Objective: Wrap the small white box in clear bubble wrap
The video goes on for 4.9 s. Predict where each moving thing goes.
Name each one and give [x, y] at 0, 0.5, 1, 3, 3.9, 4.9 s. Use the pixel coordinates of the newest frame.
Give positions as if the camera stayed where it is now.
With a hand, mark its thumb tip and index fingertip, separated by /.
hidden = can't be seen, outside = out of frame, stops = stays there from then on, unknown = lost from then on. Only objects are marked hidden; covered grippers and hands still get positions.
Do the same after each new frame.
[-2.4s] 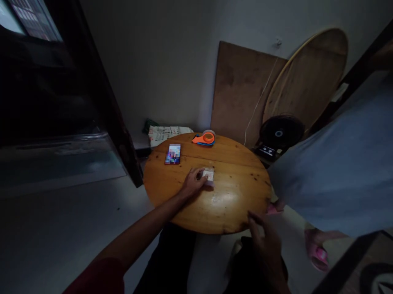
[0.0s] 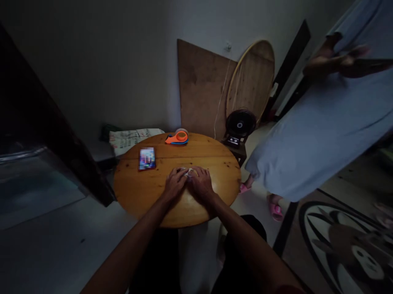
left hand: [186, 175]/[189, 170] [186, 175]/[189, 171] [186, 177]/[188, 174] [180, 168]/[180, 162] [183, 174]/[182, 162] [183, 174]/[183, 162]

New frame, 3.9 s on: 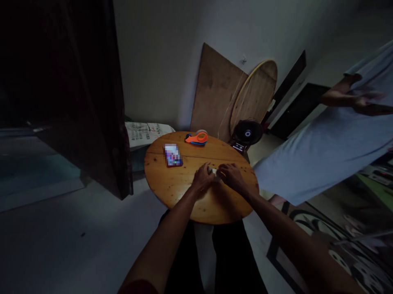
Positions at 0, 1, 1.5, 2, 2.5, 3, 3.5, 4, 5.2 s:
clear bubble wrap sheet: [215, 174] [214, 177] [217, 176] [217, 174] [216, 170] [216, 169] [216, 170] [216, 169] [220, 167]
left hand: [213, 175]/[211, 163] [212, 174]/[210, 163] [213, 174]/[212, 163] [213, 174]/[212, 163] [215, 175]/[209, 160] [216, 176]/[210, 160] [216, 174]/[211, 160] [215, 174]/[211, 158] [217, 181]/[219, 168]
right hand: [220, 173]/[218, 175] [218, 173]/[217, 175] [221, 168]/[218, 166] [220, 167]/[217, 167] [219, 159]/[217, 161] [222, 159]/[219, 161] [220, 163]/[217, 165] [223, 160]/[220, 159] unknown

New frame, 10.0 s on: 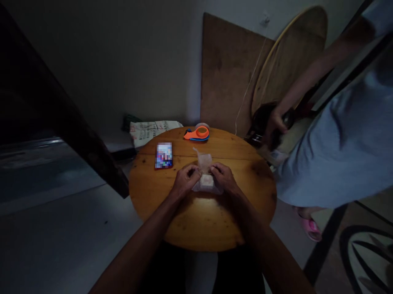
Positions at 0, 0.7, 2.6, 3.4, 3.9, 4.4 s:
clear bubble wrap sheet: [206, 174] [205, 175] [207, 173] [203, 181] [205, 181] [206, 183]
left hand: [200, 173]/[201, 172] [195, 173]/[196, 170] [206, 194]/[208, 196] [216, 207]/[216, 209] [211, 201]/[217, 199] [204, 188]/[206, 173]
right hand: [212, 168]/[209, 171] [218, 174]/[216, 171] [223, 168]/[221, 169] [223, 167]/[222, 165] [225, 169]/[224, 161] [225, 168]/[224, 161]

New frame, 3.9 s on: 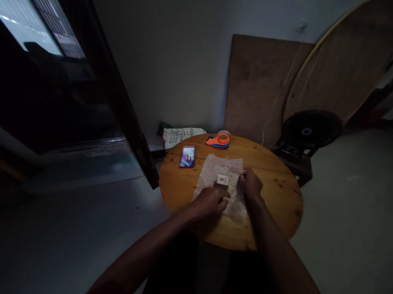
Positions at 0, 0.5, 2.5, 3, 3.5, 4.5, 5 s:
small white box: [222, 182] [224, 182] [260, 177] [260, 177] [260, 177] [234, 177] [221, 177]
clear bubble wrap sheet: [221, 184] [223, 187] [208, 181] [216, 181] [219, 181] [218, 183] [216, 177]
left hand: [225, 201]/[231, 201] [220, 190]/[223, 176] unknown
right hand: [242, 175]/[243, 168] [243, 175]/[243, 168] [214, 181]/[209, 176] [231, 175]/[229, 170] [232, 175]/[233, 172] unknown

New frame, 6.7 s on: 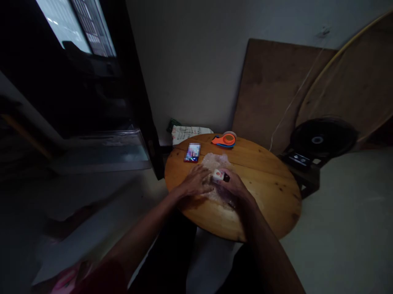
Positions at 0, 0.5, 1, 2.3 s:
left hand: [213, 191]/[213, 174] [206, 199]/[207, 199] [207, 184]/[209, 185] [218, 173]/[216, 173]
right hand: [220, 181]/[217, 171] [219, 180]/[218, 172] [220, 176]/[219, 170] [225, 175]/[227, 179]

